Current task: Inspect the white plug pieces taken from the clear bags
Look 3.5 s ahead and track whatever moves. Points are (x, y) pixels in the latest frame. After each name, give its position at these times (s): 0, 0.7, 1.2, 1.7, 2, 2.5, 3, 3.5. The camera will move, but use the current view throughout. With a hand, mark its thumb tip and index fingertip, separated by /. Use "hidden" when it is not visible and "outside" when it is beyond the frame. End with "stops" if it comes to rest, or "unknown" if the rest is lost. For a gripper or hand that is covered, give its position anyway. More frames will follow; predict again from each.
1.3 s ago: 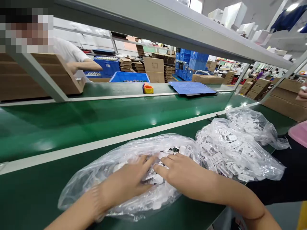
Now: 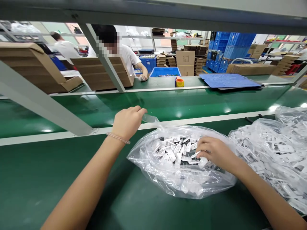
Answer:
clear plastic bag of white plug pieces: (182, 161) (183, 153) stops
white plug piece: (199, 154) (185, 165) (188, 160) (187, 162) (188, 163) (186, 165) (191, 155) outside
left hand: (144, 112)/(147, 116) (178, 166)/(181, 162) (174, 159)/(177, 167) (172, 156)/(175, 157) (174, 155)/(176, 158) (178, 154)/(178, 159) (179, 150)/(182, 149) (182, 160)/(188, 148)
right hand: (197, 151)/(198, 158) (182, 147)/(174, 153) (188, 169)/(189, 156) (201, 167)/(190, 163) (202, 164)/(193, 162) unknown

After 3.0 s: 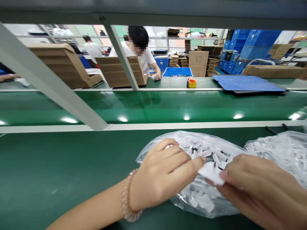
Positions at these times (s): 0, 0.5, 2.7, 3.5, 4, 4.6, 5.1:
white plug piece: (212, 173) outside hidden hidden hidden hidden hidden
handful of white plug pieces: hidden hidden (220, 186) (214, 185) (223, 167) (228, 174) (228, 183)
white plug piece: hidden hidden hidden (208, 167) (206, 162) (208, 169) (203, 172)
left hand: (197, 165)/(200, 163) (192, 168)/(199, 155) unknown

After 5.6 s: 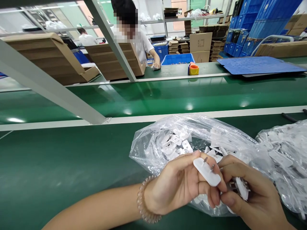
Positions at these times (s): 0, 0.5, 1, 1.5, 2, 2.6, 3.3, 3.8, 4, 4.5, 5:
handful of white plug pieces: (241, 188) (240, 189) (238, 169) (232, 182) (242, 191) (243, 191) (234, 191) (231, 190) (224, 191) (231, 179) (229, 186)
white plug piece: (207, 172) (205, 172) (187, 168) (207, 178) hidden hidden hidden hidden hidden hidden hidden
white plug piece: hidden hidden hidden hidden (232, 188) (226, 183) (223, 187) (222, 178) (207, 164) (193, 155) hidden
left hand: (204, 150)/(217, 176) (202, 150)/(215, 176) (203, 151)/(204, 164) (232, 184)/(231, 178) (215, 184)/(220, 185) (216, 177)/(215, 178) (212, 184)/(222, 190) (229, 194)/(234, 166) (230, 179)/(221, 167) (225, 167)/(220, 165) (221, 175)/(218, 167)
right hand: (221, 193)/(221, 195) (218, 196)/(219, 196) (240, 142)/(227, 155) (234, 153)/(219, 167) (252, 175)/(226, 187) (249, 186)/(226, 191) (225, 171)/(224, 185) (222, 167)/(221, 178) (221, 164)/(218, 180) (243, 147)/(219, 165) (234, 152)/(207, 156)

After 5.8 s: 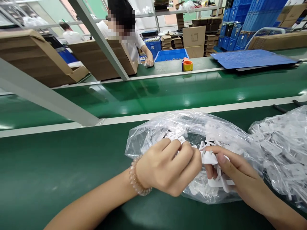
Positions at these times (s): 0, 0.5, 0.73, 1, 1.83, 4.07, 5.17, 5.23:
handful of white plug pieces: (222, 179) (223, 185) (224, 187) (228, 186) (236, 195) hidden (236, 179) (237, 180)
white plug piece: (209, 158) (214, 167) (216, 170) (218, 170) (206, 175) hidden hidden hidden
white plug piece: hidden hidden hidden hidden hidden (203, 164) (210, 172) (210, 173)
left hand: (193, 160)/(194, 153) (203, 167)/(201, 162) unknown
right hand: (215, 152)/(201, 161) (220, 156)/(202, 164) (220, 155)/(201, 167) (231, 165)/(208, 168) (224, 201)/(217, 197) unknown

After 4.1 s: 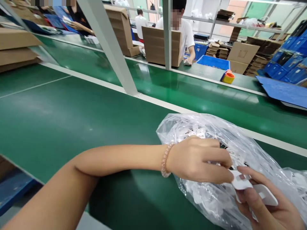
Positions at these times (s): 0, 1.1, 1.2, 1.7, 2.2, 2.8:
handful of white plug pieces: hidden (277, 217) (278, 219) outside outside (272, 226)
white plug piece: (240, 180) (241, 192) (241, 193) (240, 202) (244, 205) (236, 194)
left hand: (233, 178)/(231, 178) (227, 177)/(228, 177) (228, 178)/(228, 177) (228, 183)/(230, 184) (230, 179)/(234, 187) (238, 193)/(241, 187)

